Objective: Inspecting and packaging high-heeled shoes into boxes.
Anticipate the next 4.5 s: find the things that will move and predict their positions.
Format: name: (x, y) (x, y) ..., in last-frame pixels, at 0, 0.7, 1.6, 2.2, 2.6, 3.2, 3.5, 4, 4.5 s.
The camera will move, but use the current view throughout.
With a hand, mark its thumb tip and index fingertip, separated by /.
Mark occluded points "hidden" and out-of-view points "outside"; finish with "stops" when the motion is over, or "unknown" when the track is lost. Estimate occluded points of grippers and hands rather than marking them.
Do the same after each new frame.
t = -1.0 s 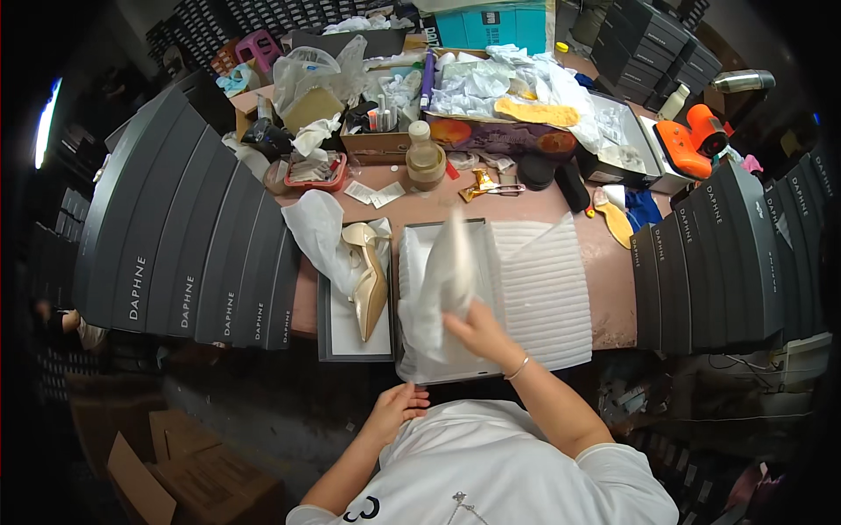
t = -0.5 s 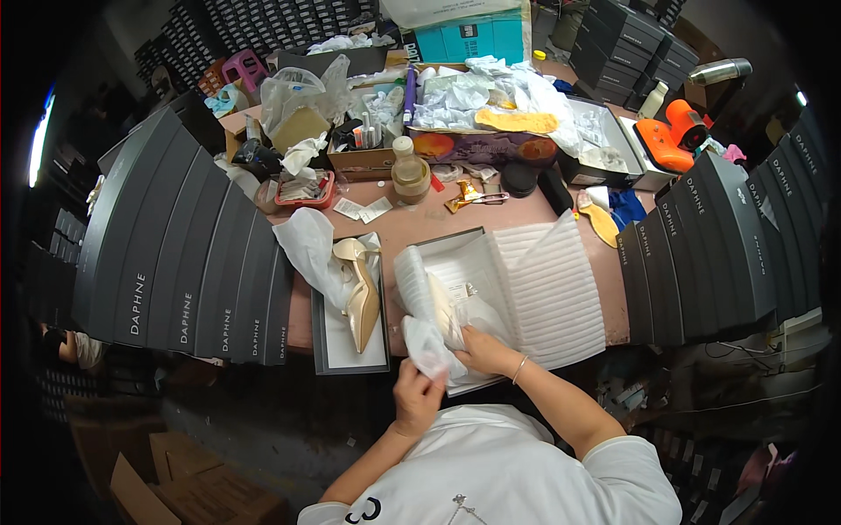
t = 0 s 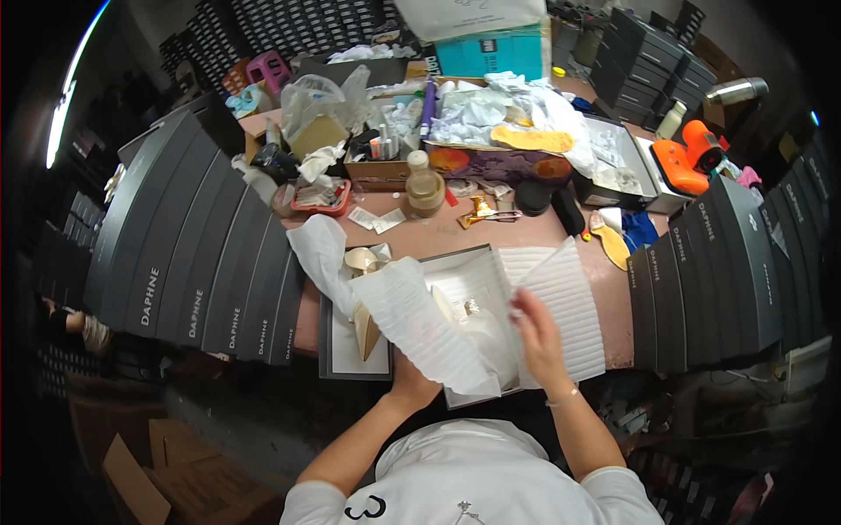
beige high-heeled shoe: (364, 304) (402, 300) (456, 347) (441, 332) (448, 347) (451, 309) (455, 311) (361, 327) (471, 304)
white translucent shoe bag: (323, 260) (323, 260) (344, 260) (359, 305) (361, 325) (431, 312) (451, 321) (358, 345) (475, 306)
white ribbed foam sheet: (420, 325) (459, 320) stops
left hand: (456, 360)/(458, 341) (395, 361)/(396, 335) (380, 270)/(380, 270) (357, 341)/(349, 331) (392, 316)/(390, 297) (474, 384)/(489, 356) (510, 439)/(538, 418) (328, 360)/(306, 319) (477, 320)/(475, 312)
right hand: (505, 332)/(505, 306) (471, 334)/(465, 285) (521, 337)/(507, 329) (502, 320)/(461, 323) (516, 324)/(470, 327) (496, 344)/(465, 320) (457, 335)/(441, 299) (468, 384)/(444, 360) (470, 353)/(491, 320)

